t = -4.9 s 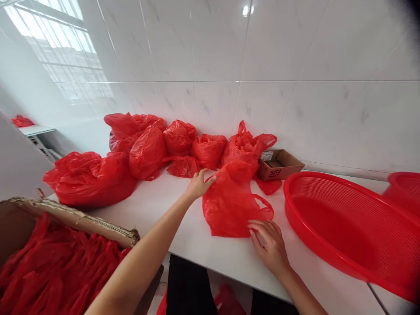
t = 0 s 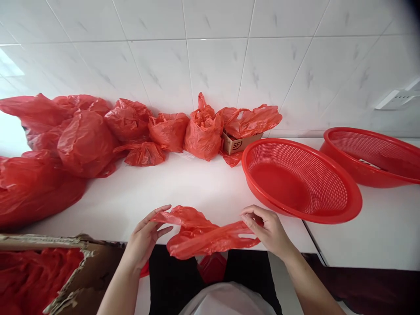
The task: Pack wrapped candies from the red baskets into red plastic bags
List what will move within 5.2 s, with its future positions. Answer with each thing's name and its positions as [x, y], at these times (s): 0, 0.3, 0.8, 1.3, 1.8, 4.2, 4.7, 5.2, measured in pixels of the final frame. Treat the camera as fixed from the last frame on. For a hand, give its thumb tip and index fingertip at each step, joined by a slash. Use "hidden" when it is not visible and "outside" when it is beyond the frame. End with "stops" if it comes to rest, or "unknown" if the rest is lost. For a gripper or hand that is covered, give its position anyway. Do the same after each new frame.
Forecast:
thin red plastic bag: [203, 234] [200, 251] [178, 264] [139, 281] [176, 219] [214, 261] [216, 267] [215, 245]
red plastic mesh basket: [374, 157] [374, 157] [374, 157] [374, 157] [374, 157] [330, 206] [314, 202] [292, 176]
red and gold candy packet: hidden hidden hidden hidden hidden [308, 202] [308, 202] [290, 182]
left hand: [163, 215]/[169, 209] [176, 221]/[180, 214] [165, 230]/[164, 225] [102, 238]/[95, 233] [175, 218]/[174, 212] [170, 235]/[176, 229] [176, 246]/[179, 221] [186, 235]/[183, 203]
right hand: [245, 215]/[243, 219] [218, 234]/[215, 232] [206, 222]/[205, 208] [193, 260]/[183, 263] [192, 236]/[180, 239] [267, 202]/[263, 178] [305, 202]/[294, 180] [280, 178]/[279, 180]

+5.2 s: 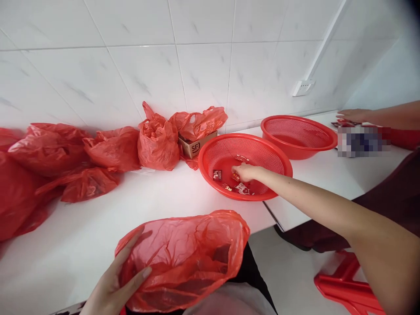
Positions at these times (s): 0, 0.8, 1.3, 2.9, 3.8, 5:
thin red plastic bag: [184, 260] [194, 243] [185, 237] [189, 235] [189, 236] [188, 239]
red and gold candy packet: [237, 174] [168, 214] [175, 206] [170, 223] stops
small orange-red candy: [228, 188] [182, 237] [169, 220] stops
white candy packet with red hearts: [242, 189] [242, 189] [242, 189] [236, 186] [207, 202] [204, 217]
left hand: [147, 265]/[141, 230] [163, 233]/[151, 212] [161, 246]/[151, 220] [161, 260]/[155, 231] [165, 259]/[158, 231] [166, 260]/[156, 230]
right hand: [235, 170]/[236, 172] [178, 230]/[174, 211] [188, 213]/[183, 207] [231, 179]/[235, 186] [206, 201]/[205, 197] [205, 210]/[200, 211]

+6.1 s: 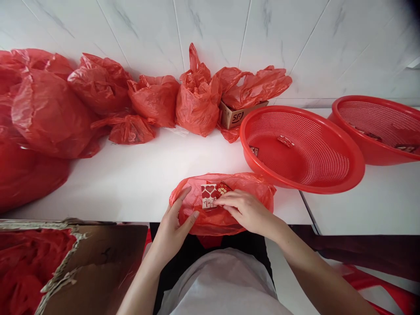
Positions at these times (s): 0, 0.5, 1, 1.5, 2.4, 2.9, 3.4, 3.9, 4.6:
red and gold candy packet: [223, 188] [222, 188] [226, 190] [232, 182] hidden hidden [236, 189] stops
white candy packet with red hearts: [209, 196] [212, 198] [212, 198] [212, 198] [213, 197] [223, 187] [215, 201] stops
dark red candy with white label: [254, 151] [254, 151] [254, 151] [254, 151] [254, 151] [254, 151] [254, 151] [266, 142] [225, 197]
right hand: [228, 203]/[213, 203] [230, 187]/[228, 188] [224, 193]/[227, 185] [235, 180]/[239, 173] [210, 200]/[217, 188] [222, 189]/[216, 189] [259, 143]/[259, 136] [265, 143]/[263, 143] [263, 162]/[258, 158]

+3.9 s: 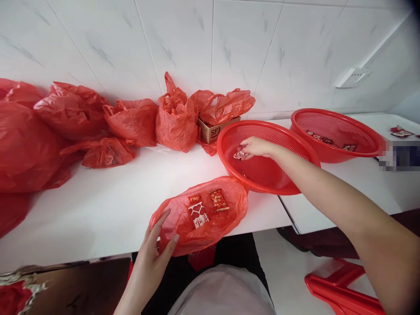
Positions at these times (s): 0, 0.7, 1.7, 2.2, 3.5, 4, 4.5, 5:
dark red candy with white label: [241, 154] [207, 212] stops
red candy packet with gold lettering: hidden hidden [212, 181] [196, 216] stops
red and white patterned candy: hidden hidden hidden hidden [234, 163] [218, 182] [207, 196] [197, 199]
left hand: [174, 233]/[168, 210] [176, 231]/[166, 208] [176, 231]/[166, 208] [177, 229]/[174, 210] [176, 228]/[173, 212] [176, 230]/[173, 211] [172, 225]/[170, 208] [172, 230]/[170, 213]
right hand: [240, 154]/[239, 155] [241, 173]/[236, 169] [217, 184]/[206, 178] [206, 207]/[198, 214] [236, 157]/[228, 151] [221, 176]/[212, 171] [207, 198]/[197, 186] [212, 220]/[204, 201]

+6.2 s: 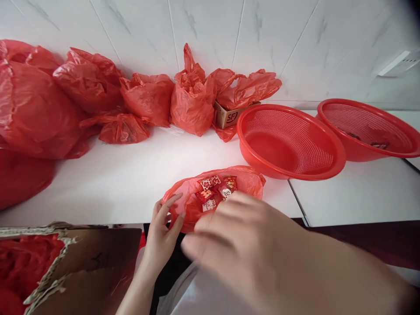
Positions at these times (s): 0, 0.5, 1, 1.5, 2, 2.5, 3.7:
thin red plastic bag: [210, 194] [214, 199] [212, 200] [214, 199] [205, 161] [190, 163] [196, 193]
left hand: [184, 213]/[182, 196] [171, 210]/[158, 192] [173, 211]/[172, 213] [155, 196]/[155, 198] [65, 53]/[89, 65] [167, 103]/[170, 70] [213, 124]/[220, 126]

